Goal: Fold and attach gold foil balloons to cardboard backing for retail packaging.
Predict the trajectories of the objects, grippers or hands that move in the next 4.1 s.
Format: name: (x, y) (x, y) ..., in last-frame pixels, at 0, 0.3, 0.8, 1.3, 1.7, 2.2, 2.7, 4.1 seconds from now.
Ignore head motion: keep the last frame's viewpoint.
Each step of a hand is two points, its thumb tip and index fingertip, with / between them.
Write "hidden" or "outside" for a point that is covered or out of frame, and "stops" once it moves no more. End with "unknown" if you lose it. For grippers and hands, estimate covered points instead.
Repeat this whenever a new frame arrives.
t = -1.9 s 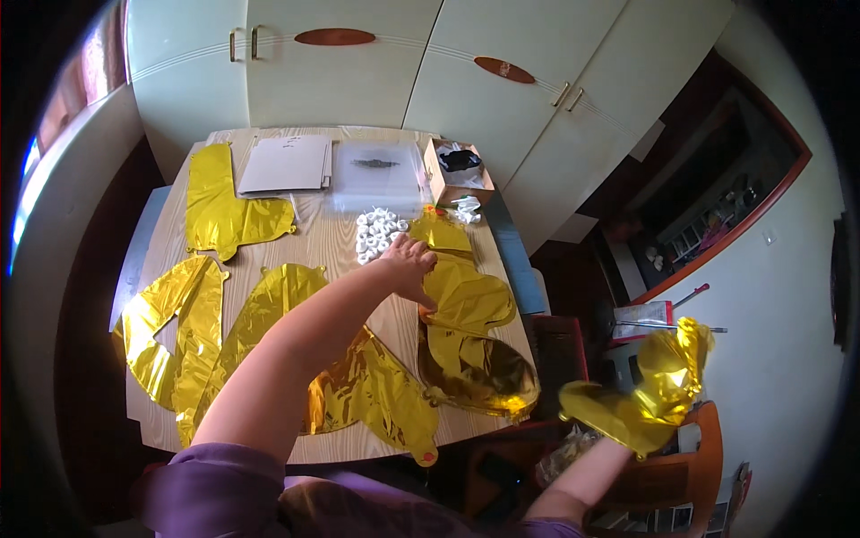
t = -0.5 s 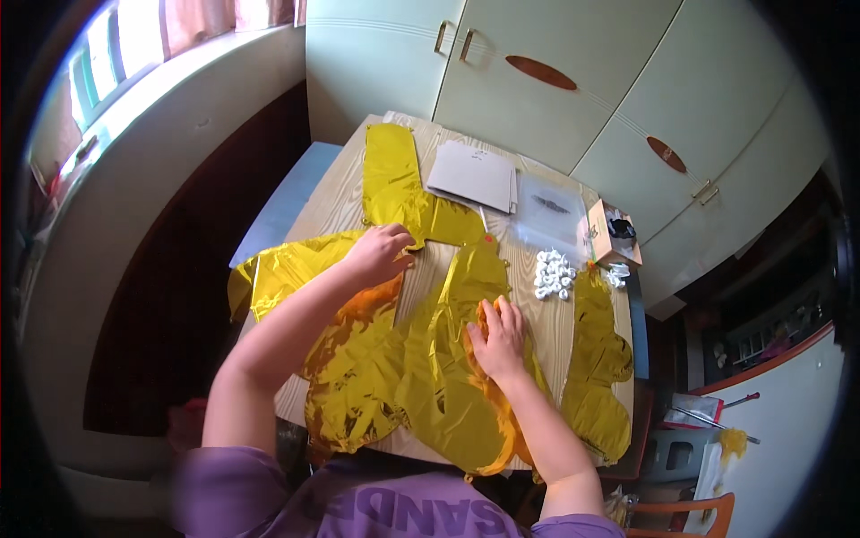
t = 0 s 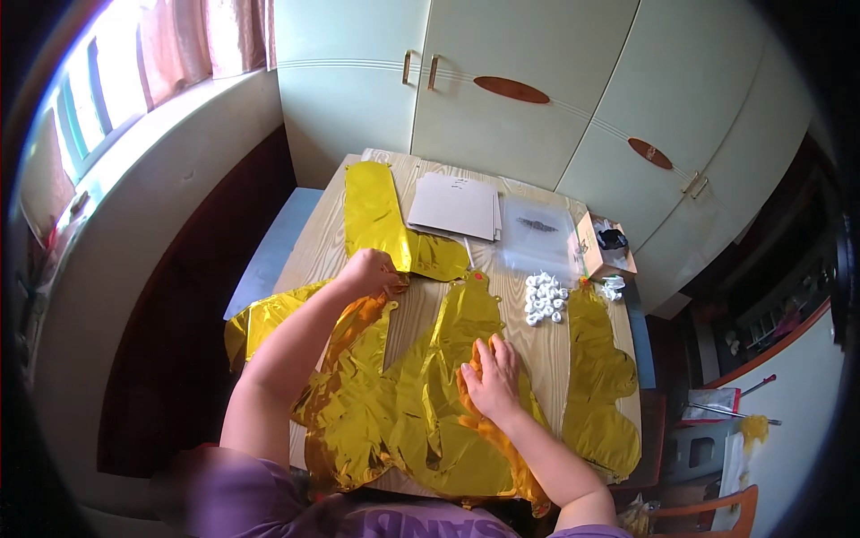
gold foil letter L balloon: (383, 239) (385, 237) (386, 235) (387, 234) (392, 237) (391, 233) (407, 239) (413, 296)
left hand: (397, 280)/(391, 274) (392, 268)/(388, 266) (391, 285)/(405, 279) (397, 273)/(388, 270) (397, 269)/(404, 230) (398, 260)/(395, 255) (387, 231)/(383, 234) (383, 308)/(376, 301)
right hand: (464, 367)/(480, 342) (465, 363)/(481, 337) (425, 285)/(428, 269) (420, 288)/(418, 272) (412, 289)/(413, 288) (391, 286)/(391, 287) (414, 275)/(429, 267) (425, 298)/(411, 274)

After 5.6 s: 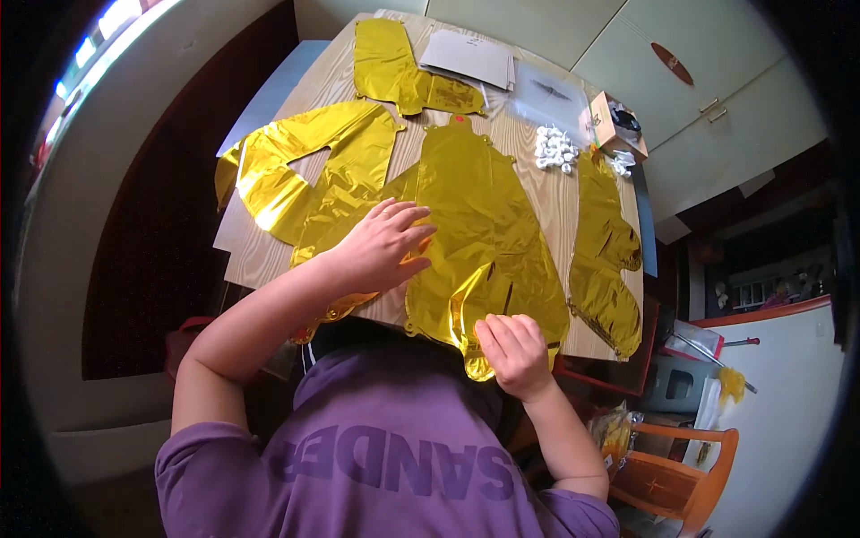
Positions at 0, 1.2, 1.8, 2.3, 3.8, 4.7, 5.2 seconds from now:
left hand: (421, 263)/(433, 228) (413, 287)/(437, 246) (412, 289)/(439, 249) (435, 293)/(459, 257) (427, 308)/(471, 271) (469, 301)/(499, 283) (470, 299)/(498, 285)
right hand: (486, 341)/(484, 323) (499, 356)/(490, 353) (506, 356)/(500, 348) (512, 348)/(507, 339) (485, 332)/(489, 298) (483, 356)/(485, 321) (490, 357)/(483, 338)

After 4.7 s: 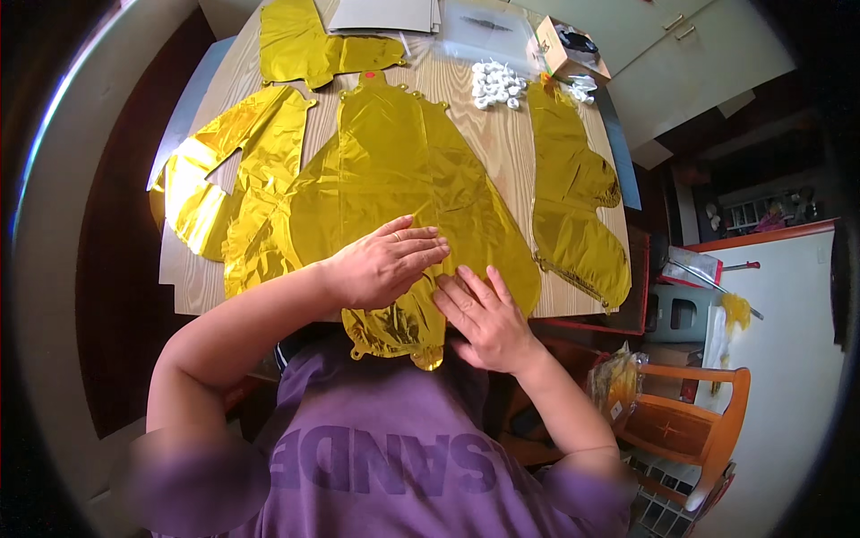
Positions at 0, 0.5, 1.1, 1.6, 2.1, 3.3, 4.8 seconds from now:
gold foil letter E balloon: hidden hidden (464, 220) (459, 173) (415, 189) (422, 195) hidden
gold foil letter L balloon: (390, 208) (388, 204) (398, 202) (398, 197) (391, 199) (390, 208) (414, 203)
gold foil letter V balloon: (314, 202) (314, 202) (314, 202) (314, 202) (314, 202) (314, 202) (481, 207)
left hand: (417, 276)/(446, 249) (417, 274)/(446, 252) (378, 226)/(390, 188) (382, 229)/(392, 189) (383, 228)/(391, 187) (331, 220)/(339, 196) (406, 272)/(419, 202)
right hand: (446, 332)/(439, 294) (450, 334)/(440, 315) (471, 198)/(481, 178) (459, 174)/(463, 144) (443, 194)/(435, 169) (449, 198)/(444, 163) (521, 307)/(546, 319)

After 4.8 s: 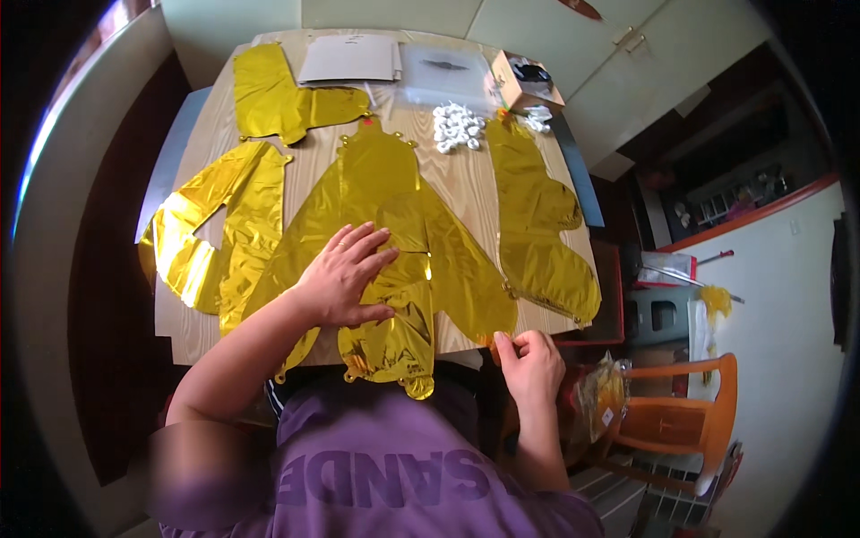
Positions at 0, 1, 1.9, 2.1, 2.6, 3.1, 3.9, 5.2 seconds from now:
gold foil letter L balloon: (390, 249) (373, 198) (375, 200) (375, 195) hidden hidden hidden hidden
gold foil letter V balloon: (450, 249) (371, 258) (370, 243) (372, 252) (374, 252) (369, 251) (349, 274) (369, 259)
left hand: (388, 312)/(394, 247) (376, 306)/(393, 245) (365, 306)/(381, 243) (362, 257)/(375, 226) (417, 201)/(426, 185) (392, 192)/(395, 153) (351, 364)/(362, 344) (344, 300)/(349, 257)
right hand: (498, 333)/(523, 341) (436, 256)/(439, 229) (418, 258)/(417, 223) (416, 260)/(417, 223) (413, 265)/(419, 223) (413, 325)/(415, 269) (418, 311)/(413, 278) (426, 299)/(414, 268)

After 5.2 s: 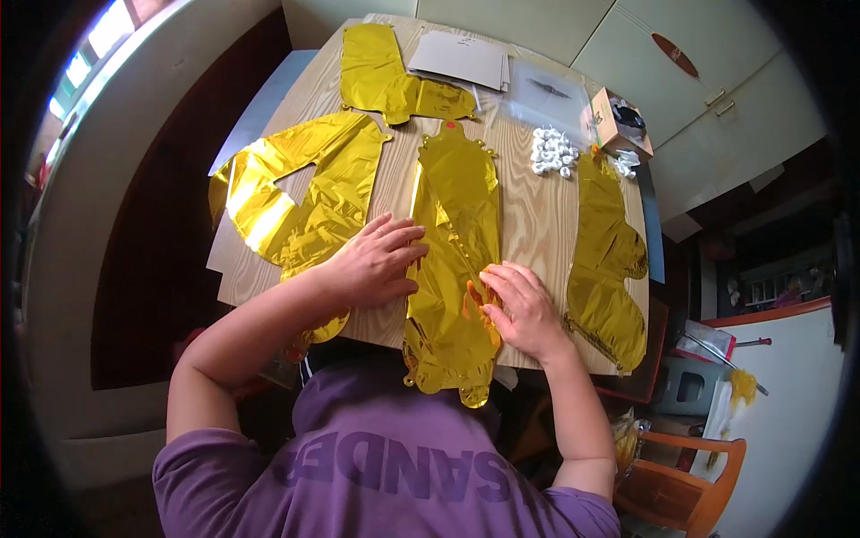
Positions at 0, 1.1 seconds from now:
left hand: (410, 289)/(427, 248) (412, 238)/(425, 205)
right hand: (489, 309)/(486, 277) (400, 349)/(407, 307)

